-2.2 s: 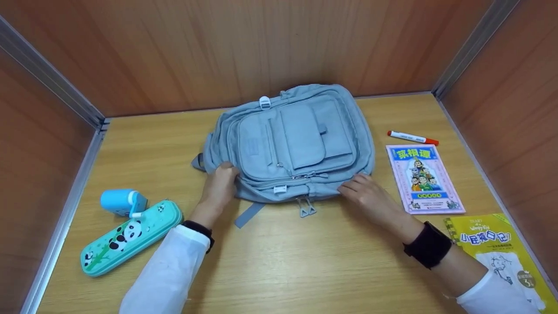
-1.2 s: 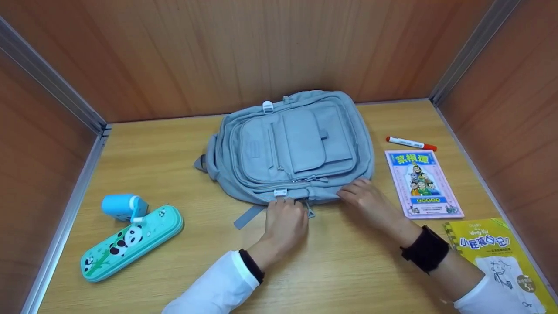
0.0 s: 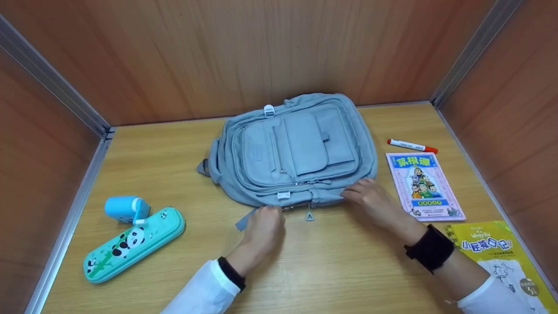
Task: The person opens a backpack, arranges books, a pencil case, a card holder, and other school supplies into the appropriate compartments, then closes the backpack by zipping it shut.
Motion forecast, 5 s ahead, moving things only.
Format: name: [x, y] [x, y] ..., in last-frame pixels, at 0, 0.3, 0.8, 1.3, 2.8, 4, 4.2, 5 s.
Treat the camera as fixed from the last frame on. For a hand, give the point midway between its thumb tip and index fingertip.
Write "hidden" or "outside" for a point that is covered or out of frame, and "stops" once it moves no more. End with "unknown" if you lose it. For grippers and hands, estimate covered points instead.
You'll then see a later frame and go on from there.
light blue backpack: [295, 150] [296, 150] [299, 149] [299, 151] [299, 164] [304, 166] stops
left hand: [272, 219] [253, 217] [218, 198] [231, 221] [282, 241] [225, 207] [219, 201] [229, 231]
right hand: [341, 197] [345, 195] [352, 192] [353, 181] [313, 204] [323, 224] [327, 224] [337, 210]

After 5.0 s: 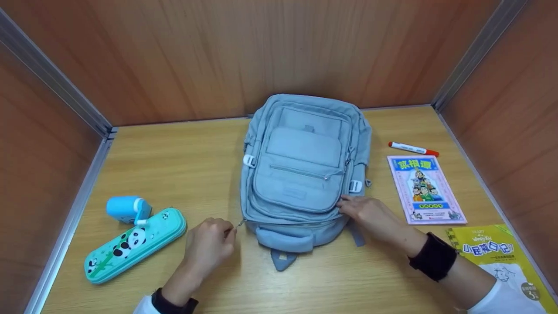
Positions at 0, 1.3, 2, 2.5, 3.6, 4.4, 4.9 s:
left hand: [230, 232] [254, 239] [233, 216] [223, 191] [232, 163] [286, 208] [280, 198]
right hand: [339, 213] [303, 217] [298, 226] [302, 226] [302, 226] [305, 210] [348, 190]

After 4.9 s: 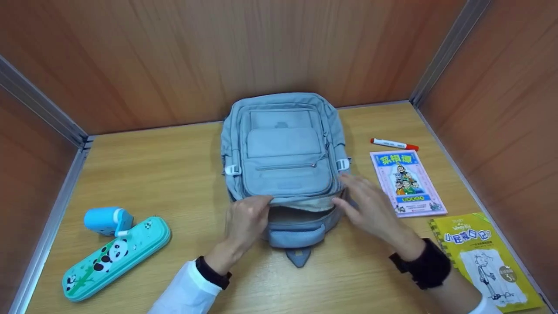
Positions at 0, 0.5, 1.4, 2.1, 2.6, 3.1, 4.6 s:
yellow Wimpy Kid book: [480, 261] [480, 261] [480, 261] [474, 264] [471, 256] [467, 247] [326, 228]
left hand: [265, 201] [266, 190] [264, 185] [265, 185] [266, 185] [265, 186] [264, 170]
right hand: [332, 189] [392, 176] [482, 262] [479, 269] unknown

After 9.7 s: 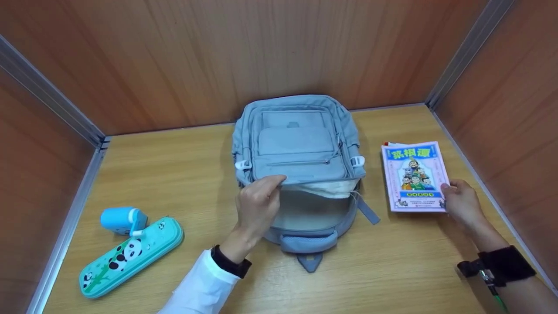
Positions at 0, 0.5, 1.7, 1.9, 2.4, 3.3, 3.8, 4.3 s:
pink illustrated book: [415, 177] [404, 169] [333, 248] [327, 228] [311, 204] hidden hidden hidden
left hand: [277, 180] [275, 178] [278, 179] [278, 182] [277, 184] [276, 192] [291, 214] unknown
right hand: [443, 182] [421, 181] [347, 218] [347, 207] [328, 193] [342, 187] [356, 186] unknown

